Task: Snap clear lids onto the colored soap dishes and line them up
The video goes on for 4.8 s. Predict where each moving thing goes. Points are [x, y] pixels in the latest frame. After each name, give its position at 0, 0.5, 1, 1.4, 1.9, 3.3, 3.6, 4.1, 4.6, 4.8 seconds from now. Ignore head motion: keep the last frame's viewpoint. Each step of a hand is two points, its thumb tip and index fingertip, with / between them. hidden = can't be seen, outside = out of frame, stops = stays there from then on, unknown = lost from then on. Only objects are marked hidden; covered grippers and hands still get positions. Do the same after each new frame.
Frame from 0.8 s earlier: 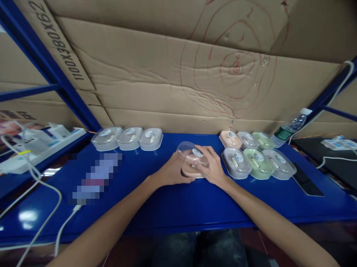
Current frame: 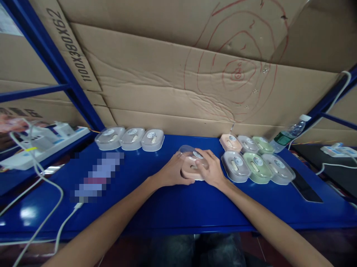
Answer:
pink soap dish insert: [192, 170] [199, 159] [194, 166] [192, 166] [192, 168] [197, 158] [198, 157] [192, 167] stops
clear lid with sticker: [193, 156] [204, 143] [196, 154] [194, 156] [195, 155] [206, 149] stops
left hand: [194, 182]/[196, 156] [192, 186]/[192, 147] [190, 183]/[190, 149] [190, 183]/[191, 149] [191, 182]/[193, 155] [189, 184]/[190, 149] [188, 185]/[189, 146] [188, 184]/[189, 148] [189, 183]/[193, 158] [187, 184]/[191, 159]
right hand: [195, 161]/[194, 150] [212, 146]/[205, 143] [198, 161]/[198, 146] [196, 164]/[196, 148] [198, 160]/[197, 147] [195, 166]/[194, 154] [198, 163]/[195, 154] [190, 179]/[187, 160] [195, 168]/[193, 151] [206, 152]/[201, 146]

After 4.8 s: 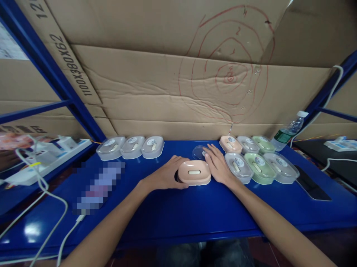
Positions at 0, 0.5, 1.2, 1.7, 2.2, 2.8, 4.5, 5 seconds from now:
pink soap dish insert: [194, 172] [187, 173] [193, 169] [192, 169] [192, 170] [199, 153] [215, 147] [215, 147]
clear lid with sticker: [203, 153] [203, 155] [194, 162] [193, 165] [193, 166] [200, 150] [215, 144] [215, 144]
gray soap dish insert: [152, 148] [152, 148] [152, 148] [152, 148] [152, 148] [152, 148] [174, 151] [175, 152]
clear lid with sticker: [152, 144] [152, 144] [152, 144] [152, 144] [152, 144] [152, 144] [175, 148] [176, 149]
left hand: [189, 189]/[192, 164] [180, 189]/[185, 168] [188, 182]/[188, 155] [187, 183]/[187, 155] [189, 182]/[191, 154] [188, 172]/[190, 154] [173, 157]/[171, 150] [174, 157]/[173, 151]
right hand: [206, 155]/[201, 149] [202, 162]/[203, 155] [197, 171]/[192, 156] [196, 176]/[190, 160] [197, 177]/[190, 163] [199, 163]/[200, 152] unknown

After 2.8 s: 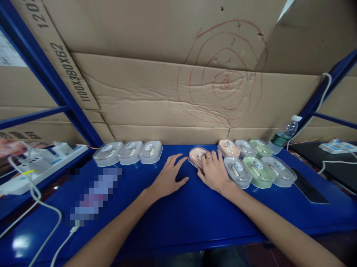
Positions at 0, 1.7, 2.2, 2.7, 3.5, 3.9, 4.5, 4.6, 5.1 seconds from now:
pink soap dish insert: [198, 157] [214, 152] stops
clear lid with sticker: [199, 154] [214, 149] stops
gray soap dish insert: [151, 152] [173, 156] [174, 157] [177, 159] [190, 174] [189, 175] [185, 183] [185, 182] [187, 179]
cream soap dish base: hidden hidden hidden hidden hidden [189, 185] [185, 195] [185, 195] [188, 191]
clear lid with sticker: [151, 148] [174, 153] [175, 154] [178, 155] [190, 168] [195, 160] [192, 161] [192, 161] [190, 156]
left hand: [186, 177]/[189, 159] [172, 162]/[169, 155] [172, 162]/[171, 156] [175, 165]/[176, 156] [189, 188]/[186, 154] [184, 190]/[185, 158] [176, 201]/[183, 175] [176, 201]/[183, 175] [181, 196]/[186, 170]

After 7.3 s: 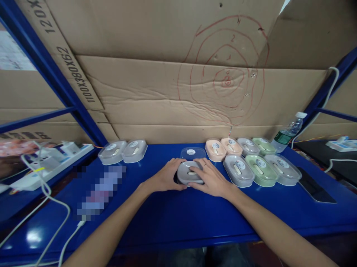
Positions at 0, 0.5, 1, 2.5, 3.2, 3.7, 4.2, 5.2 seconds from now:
gray soap dish insert: [190, 173] [189, 175] [185, 179] [191, 170] [192, 171] [192, 171] [191, 171] [190, 165]
cream soap dish base: [191, 183] [191, 186] [186, 191] [192, 181] [192, 181] hidden hidden hidden
clear lid with sticker: [192, 153] [192, 153] [194, 157] [191, 165] [191, 166] [191, 167] [191, 166] [190, 161]
left hand: [187, 188]/[190, 164] [183, 191]/[187, 167] [175, 194]/[184, 171] [186, 185]/[185, 164] [187, 186]/[187, 161] [188, 185]/[187, 159] [189, 182]/[191, 157] [188, 177]/[189, 154]
right hand: [189, 186]/[188, 171] [198, 166]/[192, 158] [199, 165]/[196, 159] [198, 176]/[192, 162] [199, 179]/[192, 164] [201, 179]/[191, 164] [197, 179]/[192, 164] [198, 171]/[190, 158]

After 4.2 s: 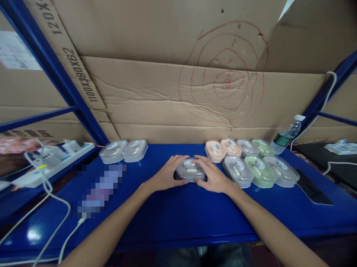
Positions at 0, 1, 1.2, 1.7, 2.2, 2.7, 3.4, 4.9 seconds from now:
gray soap dish insert: [191, 171] [190, 165] [190, 164] [190, 164] [190, 163] [193, 161] [197, 155] [197, 150]
clear lid with sticker: [191, 166] [190, 161] [190, 161] [190, 160] [190, 159] [193, 157] [197, 152] [197, 147]
gray soap dish insert: [135, 151] [135, 151] [135, 151] [135, 151] [135, 151] [135, 151] [135, 151] [154, 149]
clear lid with sticker: [135, 147] [135, 147] [135, 147] [135, 147] [135, 147] [135, 147] [135, 147] [154, 146]
left hand: [189, 182]/[190, 157] [187, 177]/[189, 155] [187, 176]/[188, 154] [186, 175]/[188, 155] [188, 175]/[187, 154] [188, 177]/[189, 156] [187, 174]/[189, 157] [158, 154]/[153, 149]
right hand: [197, 179]/[191, 164] [197, 171]/[190, 158] [199, 170]/[191, 157] [200, 168]/[194, 156] [195, 172]/[191, 161] [195, 171]/[196, 157] [199, 168]/[194, 158] [196, 168]/[196, 152]

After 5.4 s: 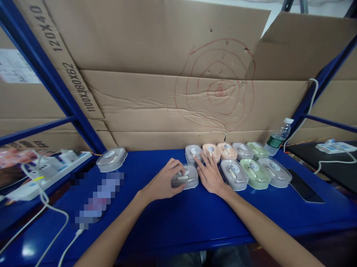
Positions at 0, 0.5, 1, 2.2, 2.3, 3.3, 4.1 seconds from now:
gray soap dish insert: [185, 177] [188, 178] [189, 182] [185, 173] [187, 174] [189, 168] [190, 171]
cream soap dish base: [189, 188] [190, 190] [191, 192] [188, 184] stops
clear lid with sticker: [185, 174] [188, 174] [191, 175] [186, 202] stops
left hand: [183, 183]/[184, 177] [190, 193]/[189, 165] [189, 200]/[186, 157] [180, 188]/[183, 164] [181, 188]/[184, 163] [184, 186]/[182, 159] [184, 187]/[180, 158]
right hand: [199, 167]/[195, 157] [188, 191]/[185, 166] [189, 184]/[188, 166] [186, 209]/[181, 184] [191, 188]/[187, 171] [195, 171]/[193, 169] [193, 177]/[192, 168]

